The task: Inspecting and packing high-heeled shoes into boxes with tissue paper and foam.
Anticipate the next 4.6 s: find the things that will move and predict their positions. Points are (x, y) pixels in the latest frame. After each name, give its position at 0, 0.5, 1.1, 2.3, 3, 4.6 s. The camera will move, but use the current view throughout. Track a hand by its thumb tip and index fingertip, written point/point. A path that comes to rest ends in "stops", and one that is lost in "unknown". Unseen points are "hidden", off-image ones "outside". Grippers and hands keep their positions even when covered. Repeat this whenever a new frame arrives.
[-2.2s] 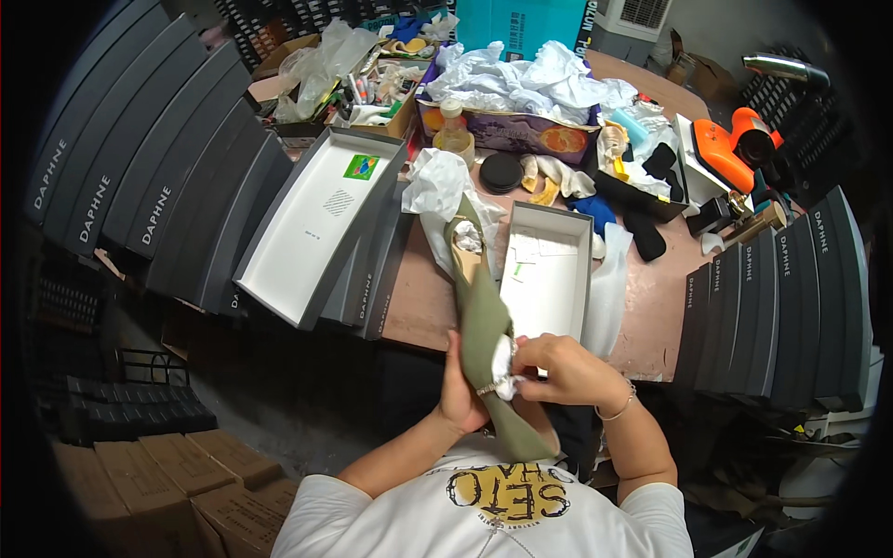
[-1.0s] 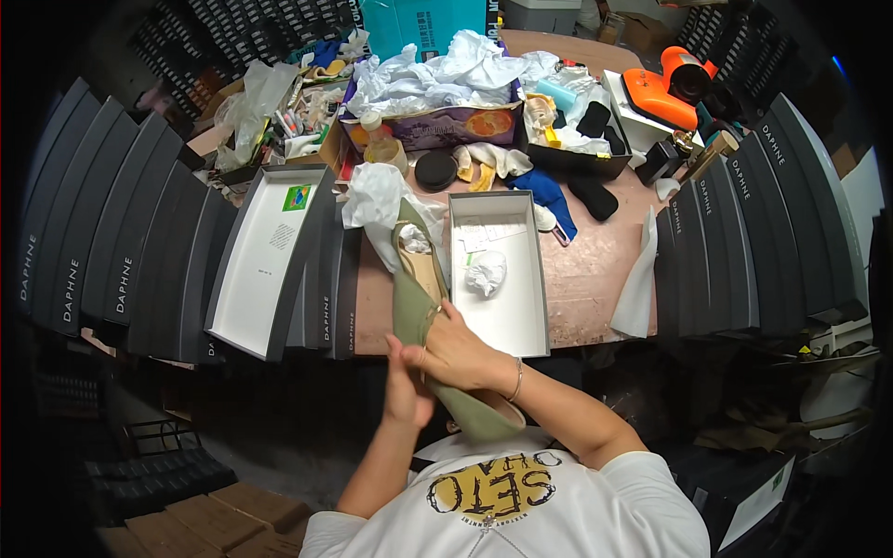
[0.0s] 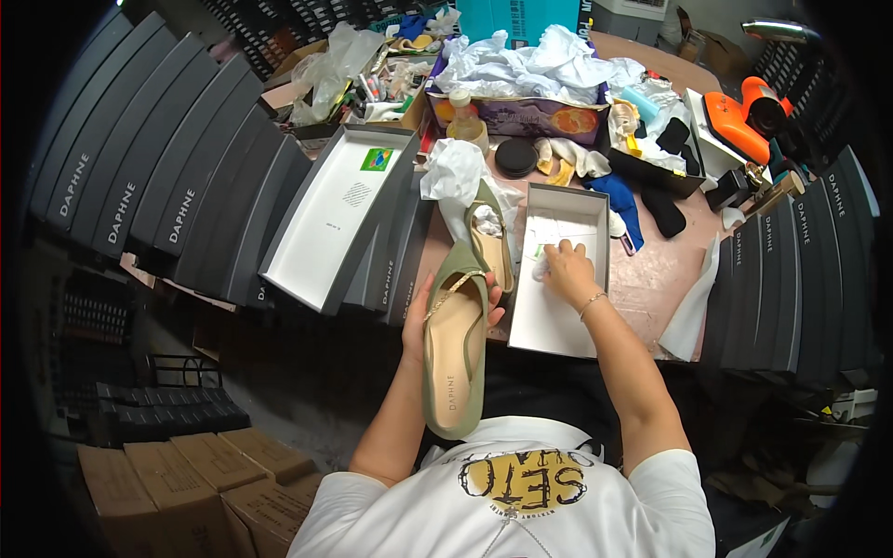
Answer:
olive green high-heeled shoe: (455, 339) (486, 343) (484, 334) (544, 256) stops
olive green high-heeled shoe: (490, 234) (490, 234) (490, 234) (476, 257) (484, 301) (474, 331)
crumpled white paper wad: (550, 265) (544, 287) (487, 342) (541, 247) stops
white foam sheet: (694, 304) (694, 304) (694, 304) (694, 304) (635, 224) (560, 253)
left hand: (432, 277)/(482, 270) (450, 275)/(500, 274) (442, 299)/(483, 295) (458, 277)/(454, 249) (451, 318)/(459, 292) (461, 349)/(498, 359)
right hand: (551, 276)/(548, 256) (535, 308)/(531, 280) (499, 361)/(483, 331) (668, 280)/(702, 250) (628, 277)/(652, 240) (542, 298)/(532, 270)

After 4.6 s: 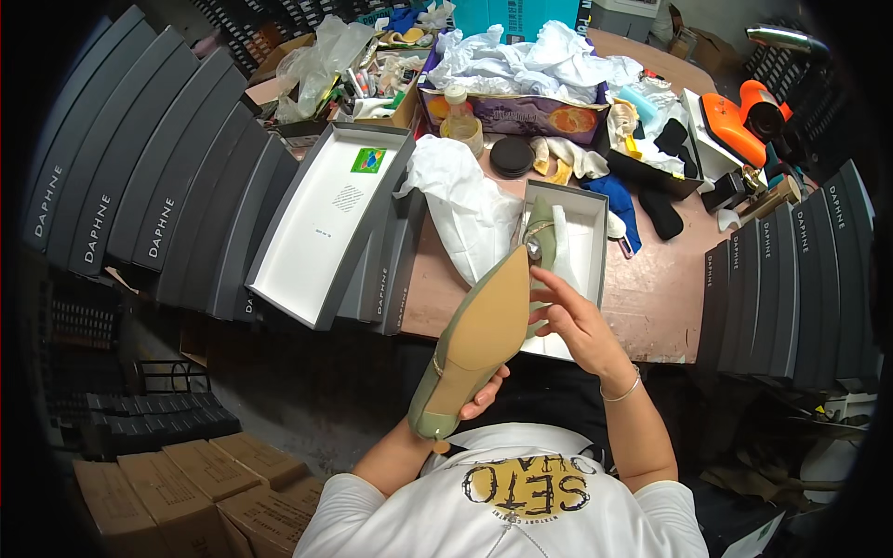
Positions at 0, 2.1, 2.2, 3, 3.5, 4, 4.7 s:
olive green high-heeled shoe: (477, 342) hidden hidden hidden (462, 353) (480, 361) (483, 353)
left hand: (461, 358)/(500, 367) (481, 361)/(495, 309) (480, 358)/(493, 306) (477, 350)/(479, 302) (483, 356)/(489, 325) (503, 368)/(507, 324) (505, 359)/(505, 322)
right hand: (547, 306)/(534, 275) (376, 165)/(372, 151) (375, 163)/(373, 152) (329, 132)/(322, 130) (634, 190)/(633, 180) (607, 186)/(608, 177) (630, 162)/(630, 160)

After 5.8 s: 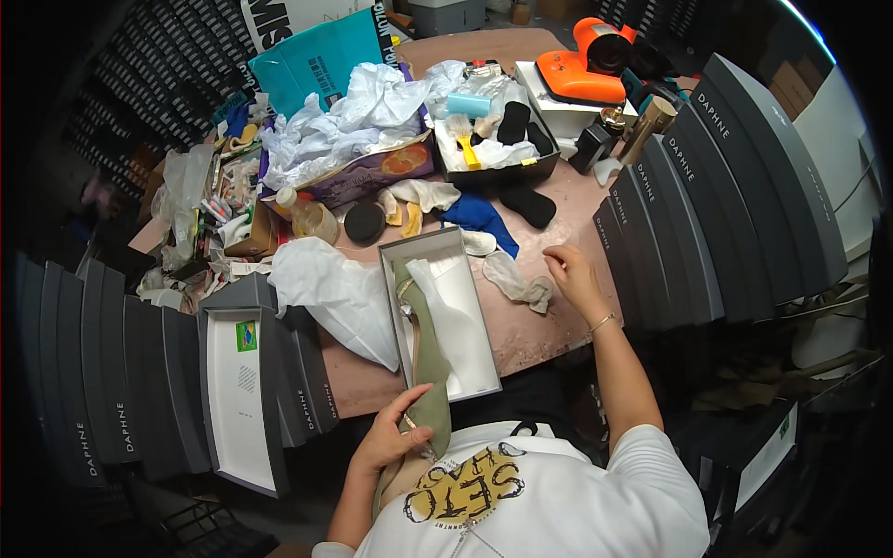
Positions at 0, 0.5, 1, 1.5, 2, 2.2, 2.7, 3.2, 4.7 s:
olive green high-heeled shoe: (416, 441) (418, 467) (425, 472) (418, 481) (418, 474) (414, 463) (398, 448) (398, 443) (433, 465)
small off-white wiping cloth: (519, 282) (519, 281) (505, 364) (448, 418) (445, 410) (433, 384) (287, 196) (299, 193) (467, 433)
left hand: (436, 433)/(429, 387) (453, 460)/(443, 398) (454, 466)/(435, 398) (452, 459)/(427, 396) (447, 453)/(425, 394) (434, 445)/(416, 391) (412, 428)/(401, 386) (411, 428)/(406, 390) (461, 452)/(451, 404)
right hand: (548, 263)/(545, 252) (522, 264)/(525, 260) (518, 361)/(523, 357) (454, 438)/(440, 424) (450, 421)/(441, 404) (418, 354)/(417, 354) (296, 182)/(297, 178) (306, 202)/(299, 183) (475, 441)/(468, 431)

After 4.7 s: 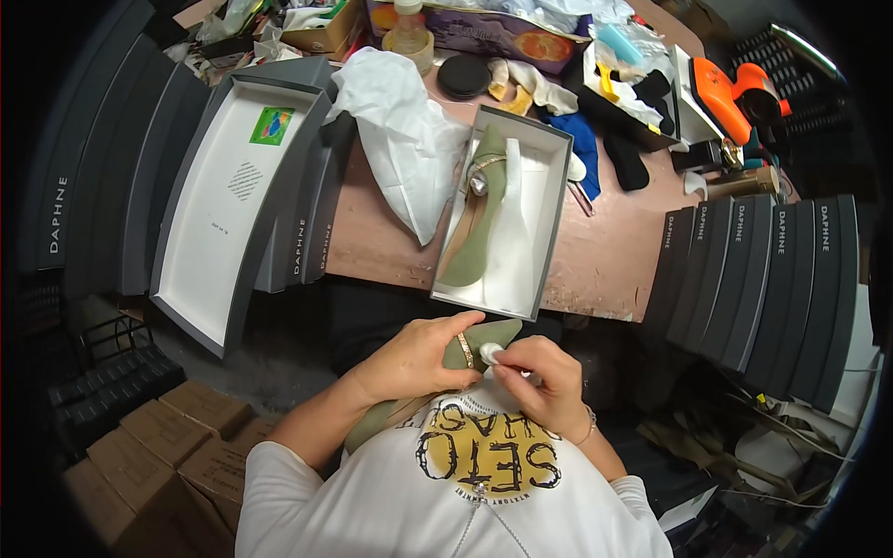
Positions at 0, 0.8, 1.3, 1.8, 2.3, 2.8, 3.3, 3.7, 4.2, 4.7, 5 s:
olive green high-heeled shoe: (433, 377) (415, 393) (415, 381) (413, 386) (423, 385) (422, 390) (426, 393) (428, 400) (431, 397) (430, 388) (425, 394)
small off-white wiping cloth: (493, 356) (464, 345) (470, 369) (455, 346) (479, 370) (465, 348) (510, 351) (476, 359) (493, 355) (510, 351) (493, 346)
left hand: (474, 375)/(482, 314) (467, 379)/(471, 333) (463, 381)/(466, 334) (464, 387)/(471, 338) (467, 384)/(469, 333) (467, 389)/(466, 318) (455, 399)/(468, 323) (459, 400)/(472, 336) (456, 401)/(472, 340) (459, 397)/(469, 339) (458, 393)/(467, 336)
right hand: (500, 370)/(501, 356) (467, 358)/(469, 346) (470, 372)/(471, 361) (464, 369)/(465, 357) (477, 381)/(475, 368) (476, 370)/(471, 359) (511, 366)/(514, 359) (483, 389)/(477, 375) (479, 387)/(479, 381) (489, 393)/(484, 387) (473, 387)/(472, 378)

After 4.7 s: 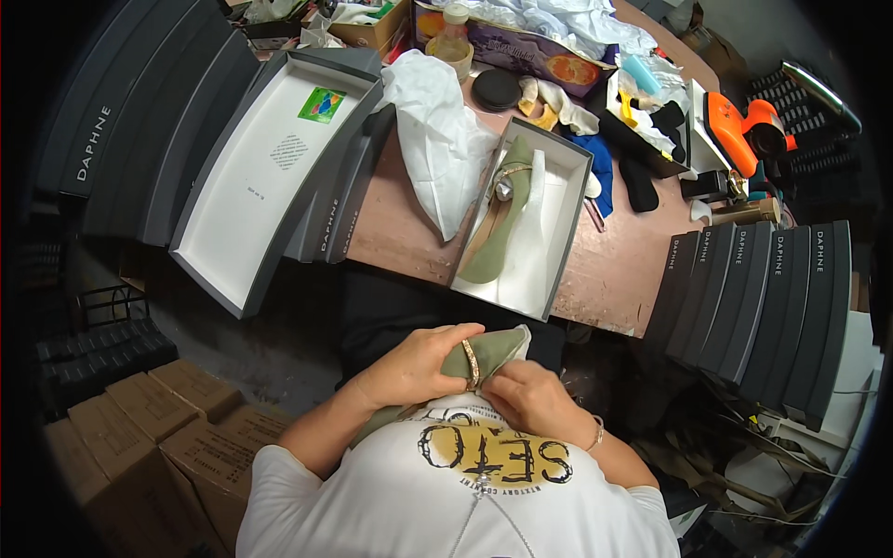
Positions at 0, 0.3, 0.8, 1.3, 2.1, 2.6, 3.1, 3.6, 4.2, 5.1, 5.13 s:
olive green high-heeled shoe: (440, 377) (434, 382) (436, 375) (425, 367) (430, 319) (431, 311) (436, 306) (433, 343) (436, 339) stops
small off-white wiping cloth: (520, 343) (506, 337) (513, 349) (501, 346) (483, 355) (477, 357) (479, 352) (477, 366) (470, 359) (475, 345) (475, 343)
left hand: (468, 386)/(481, 332) (467, 382)/(479, 328) (464, 377)/(476, 325) (450, 367)/(470, 317) (437, 327)/(450, 316) (444, 327)/(456, 311) (463, 373)/(439, 319) (450, 424)/(439, 360) (440, 416)/(437, 359) stops
right hand: (498, 384)/(493, 377) (483, 376)/(483, 367) (488, 384)/(486, 373) (512, 342)/(510, 337) (487, 357)/(492, 346) (482, 360)/(485, 351) (477, 387)/(475, 386) (472, 395)/(471, 386) (461, 405)/(446, 390) (452, 394)/(442, 385) (447, 393)/(438, 384)

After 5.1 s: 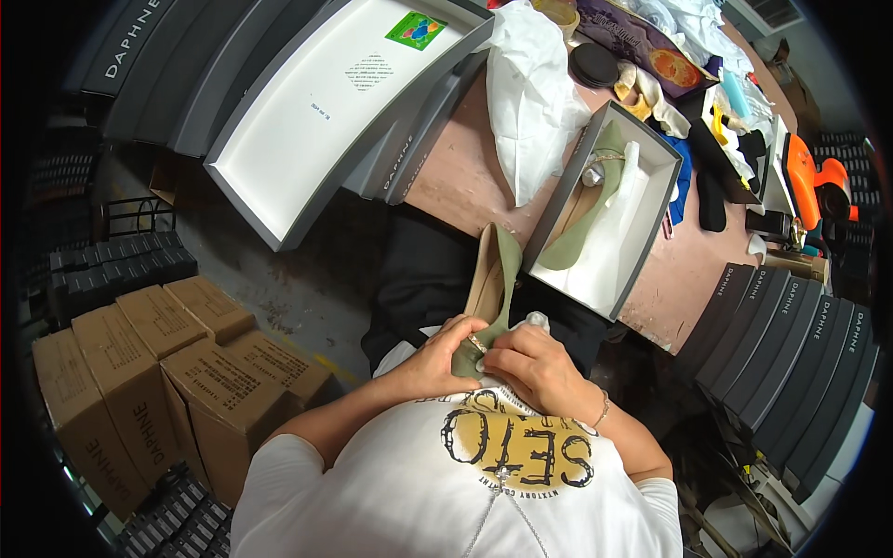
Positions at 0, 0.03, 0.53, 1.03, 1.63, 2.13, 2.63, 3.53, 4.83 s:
small off-white wiping cloth: (532, 326) (532, 324) (528, 324) (538, 329) (525, 332) (527, 325) (523, 335) (528, 331) (513, 343)
right hand: (493, 372)/(488, 362) (489, 370)/(484, 360) (487, 377)/(483, 364) (482, 372)/(479, 360) (529, 338)/(530, 330) (492, 385)/(482, 366) (505, 387)/(490, 368) (492, 383)/(484, 366) (497, 379)/(489, 366)

